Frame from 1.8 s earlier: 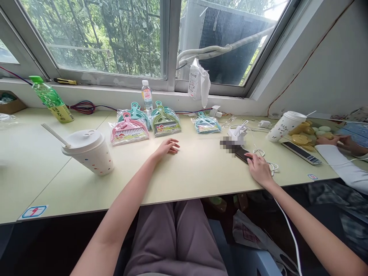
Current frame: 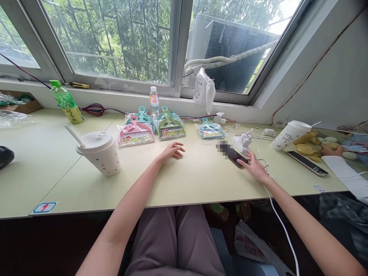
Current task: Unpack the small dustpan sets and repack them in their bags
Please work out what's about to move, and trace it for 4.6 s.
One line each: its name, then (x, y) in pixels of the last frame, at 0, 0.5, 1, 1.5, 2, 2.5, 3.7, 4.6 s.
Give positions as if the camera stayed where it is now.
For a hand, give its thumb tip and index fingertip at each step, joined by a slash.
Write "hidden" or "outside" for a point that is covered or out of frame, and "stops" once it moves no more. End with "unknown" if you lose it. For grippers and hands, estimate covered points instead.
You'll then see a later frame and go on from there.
black smartphone: (233, 155) (227, 151) (230, 151) (238, 155) (246, 155) stops
left hand: (183, 146)/(183, 146) (183, 147)/(183, 146) (183, 146)/(183, 146) (183, 146)/(184, 147) (182, 147)/(183, 147) (182, 148)/(183, 148) (181, 149)/(183, 149) (145, 143)/(149, 144)
right hand: (238, 160)/(247, 150) (227, 156)/(248, 140) (229, 159)/(249, 141) (235, 162)/(261, 147) (232, 144)/(234, 141) (230, 150)/(241, 147) (234, 150)/(249, 145) (190, 150)/(187, 145)

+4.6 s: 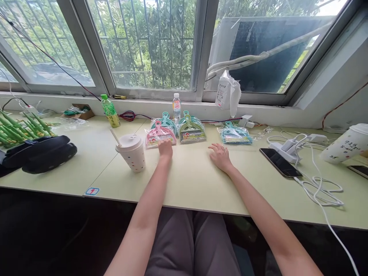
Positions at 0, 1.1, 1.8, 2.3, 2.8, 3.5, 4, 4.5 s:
pink dustpan: (160, 134) (203, 139) (199, 138) (199, 139) (199, 138) (200, 137) (200, 139) (202, 145)
small pink brush with white bristles: (160, 135) (203, 140) (199, 138) (200, 139) (200, 140) (201, 140) (202, 142) (204, 147)
colorful paper label card: (158, 141) (209, 150) (208, 150) (210, 150) (244, 153) (266, 166) stops
clear plastic bag: (159, 135) (202, 141) (199, 139) (200, 139) (201, 140) (202, 139) (201, 141) (198, 142)
left hand: (168, 144)/(171, 146) (186, 134)/(174, 126) (191, 139)/(188, 133) (189, 136)/(188, 133) (188, 136)/(188, 132) (188, 136)/(189, 132) (183, 135)/(192, 137) (178, 136)/(185, 138)
right hand: (212, 154)/(209, 149) (222, 143)/(222, 137) (221, 145)/(218, 143) (214, 144)/(215, 145) (255, 144)/(254, 143) (217, 142)/(213, 146) (212, 149)/(215, 140) (213, 148)/(215, 142)

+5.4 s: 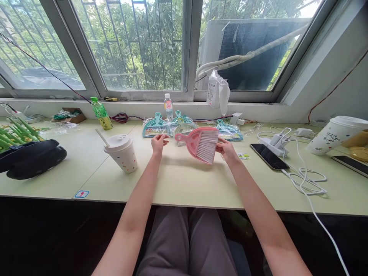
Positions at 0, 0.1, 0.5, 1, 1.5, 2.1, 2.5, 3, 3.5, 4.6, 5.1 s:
pink dustpan: (200, 143) (202, 141) (207, 137) (194, 141) (195, 143) (197, 148) (197, 146) (201, 166) (194, 158) (206, 165) (209, 162)
small pink brush with white bristles: (204, 144) (206, 141) (209, 139) (196, 143) (197, 146) (202, 147) (205, 148) (226, 145) (224, 158) (207, 164) (209, 159)
clear plastic bag: (178, 140) (171, 137) (164, 137) (156, 137) stops
left hand: (165, 135)/(166, 136) (157, 136)/(158, 136) unknown
right hand: (214, 144)/(215, 138) (217, 144)/(218, 138) (220, 143)/(222, 138) (209, 143)/(212, 136) (198, 143)/(201, 138) (201, 144)/(205, 142) (206, 142)/(209, 142) (229, 138)/(231, 140) (223, 150)/(226, 151) (199, 156)/(201, 155) (201, 152)/(199, 152)

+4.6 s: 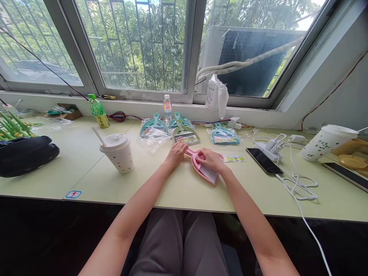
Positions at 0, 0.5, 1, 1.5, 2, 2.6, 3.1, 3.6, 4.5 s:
pink dustpan: (203, 168) (207, 165) (207, 164) (209, 162) (207, 164) (208, 163) (207, 163) (208, 163) (195, 148)
small pink brush with white bristles: (204, 166) (206, 162) (206, 160) (207, 159) (206, 160) (207, 160) (206, 161) (206, 160) (198, 148)
left hand: (181, 153)/(188, 149) (186, 151)/(192, 151) (186, 152)/(193, 151) (188, 151)/(192, 151) (188, 153)/(192, 153) (188, 154)/(193, 152) (188, 154)/(193, 152) (188, 155)/(193, 153) (193, 152)/(192, 144)
right hand: (196, 158)/(198, 158) (198, 155)/(197, 154) (200, 154)/(198, 154) (200, 154)/(198, 153) (199, 157)/(196, 156) (199, 155)/(197, 154) (199, 156)/(196, 155) (199, 157)/(197, 155) (220, 143)/(219, 142)

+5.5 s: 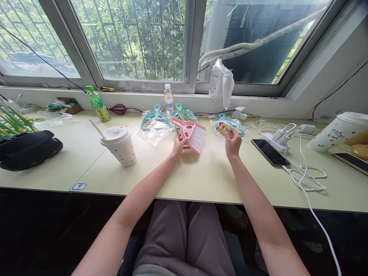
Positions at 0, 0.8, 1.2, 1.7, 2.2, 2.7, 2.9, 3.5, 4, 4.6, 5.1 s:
colorful paper label card: (225, 129) (196, 140) (199, 138) (203, 138) (203, 137) (200, 135) (201, 136) (204, 138) stops
left hand: (189, 138)/(187, 134) (189, 139)/(187, 135) (193, 144)/(189, 135) (197, 145)/(192, 133) (199, 145)/(194, 132) (196, 143)/(191, 132) (197, 144)/(191, 132) (199, 146)/(195, 132) (198, 146)/(195, 133) (198, 147)/(194, 132) (193, 138)/(192, 131)
right hand: (225, 130)/(225, 124) (201, 140)/(196, 135) (204, 138)/(218, 127) (204, 140)/(209, 130) (205, 138)/(211, 130) (201, 141)/(200, 135) (203, 140)/(200, 136) (204, 140)/(202, 138) (204, 142)/(202, 140) (203, 142)/(201, 140) (204, 140)/(202, 135)

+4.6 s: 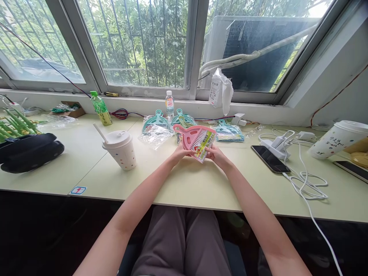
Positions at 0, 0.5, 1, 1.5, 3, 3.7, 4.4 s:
clear plastic bag: (156, 136) (156, 136) (159, 135) (161, 135) (163, 127) (165, 138) (169, 127)
left hand: (198, 152)/(194, 138) (193, 144)/(193, 136) (165, 141)/(172, 140) (169, 140)/(172, 137) (166, 133)/(152, 130) (178, 141)/(175, 130) (177, 134)/(169, 124)

